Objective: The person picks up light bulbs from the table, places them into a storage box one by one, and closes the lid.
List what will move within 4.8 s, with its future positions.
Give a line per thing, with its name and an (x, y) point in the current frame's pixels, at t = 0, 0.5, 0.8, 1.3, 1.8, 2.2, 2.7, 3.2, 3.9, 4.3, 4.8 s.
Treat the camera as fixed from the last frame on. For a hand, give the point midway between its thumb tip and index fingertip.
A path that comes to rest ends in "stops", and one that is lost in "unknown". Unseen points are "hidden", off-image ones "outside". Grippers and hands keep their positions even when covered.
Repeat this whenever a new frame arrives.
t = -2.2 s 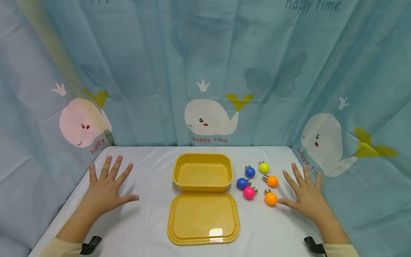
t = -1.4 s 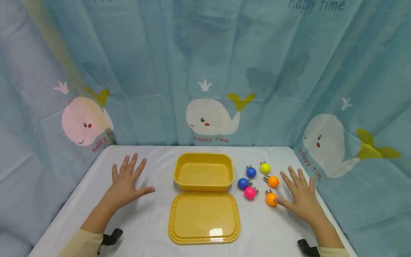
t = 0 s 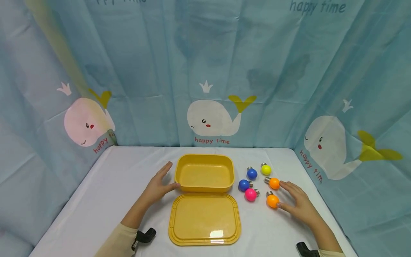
orange light bulb: (272, 201) (272, 201) (272, 201) (271, 200) (271, 199) (272, 193) (266, 176) (251, 162) (226, 150) (214, 150) (203, 154)
right hand: (275, 196) (274, 199) (272, 202) (270, 203) (270, 202) (272, 196) (267, 179) (251, 164) (225, 151) (212, 151) (200, 156)

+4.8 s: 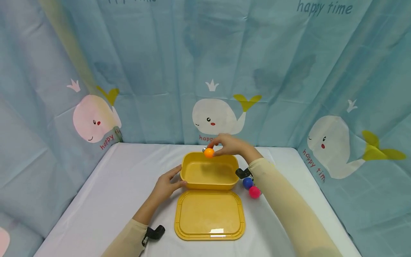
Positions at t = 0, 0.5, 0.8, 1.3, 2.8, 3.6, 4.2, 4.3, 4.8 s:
orange light bulb: (209, 152) (201, 159) (198, 162) (194, 166) (199, 164) stops
right hand: (205, 154) (197, 160) (194, 162) (191, 166) (211, 161) (234, 173) (261, 166) (266, 167) (275, 176)

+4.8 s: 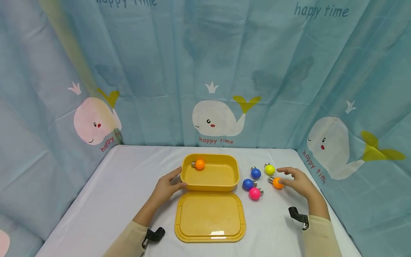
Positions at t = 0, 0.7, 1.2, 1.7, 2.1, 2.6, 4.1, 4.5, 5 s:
orange light bulb: (277, 183) (277, 183) (276, 181) (273, 175) (267, 169) (258, 164) (217, 154) (205, 160) (196, 166)
right hand: (275, 177) (276, 183) (276, 181) (273, 175) (267, 170) (258, 164) (214, 154) (202, 159) (192, 165)

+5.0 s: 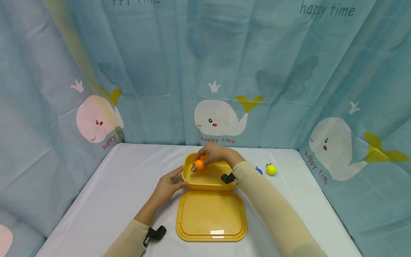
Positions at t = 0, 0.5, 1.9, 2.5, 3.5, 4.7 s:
right hand: (194, 165) (190, 168) (209, 160) (232, 168) (259, 190) (259, 196)

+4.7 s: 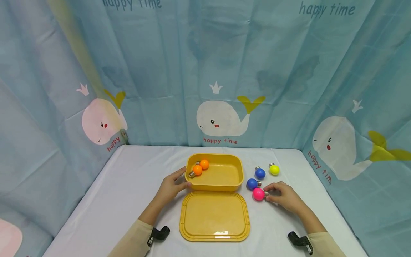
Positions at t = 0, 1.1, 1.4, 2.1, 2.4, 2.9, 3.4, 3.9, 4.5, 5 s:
pink light bulb: (259, 194) (245, 166) (235, 161) (212, 160) (205, 168) (199, 175) (197, 180) (200, 178) stops
right hand: (262, 196) (249, 167) (238, 161) (213, 158) (205, 165) (199, 172) (194, 177) (195, 173) (206, 166) (220, 169)

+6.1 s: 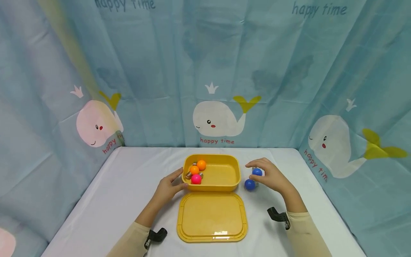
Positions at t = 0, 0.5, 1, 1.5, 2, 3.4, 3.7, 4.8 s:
blue light bulb: (250, 184) (250, 184) (250, 184) (249, 185) (250, 178) (225, 156) (216, 156) (207, 170)
right hand: (245, 173) (248, 179) (248, 184) (247, 186) (247, 180) (221, 156) (213, 157) (204, 167)

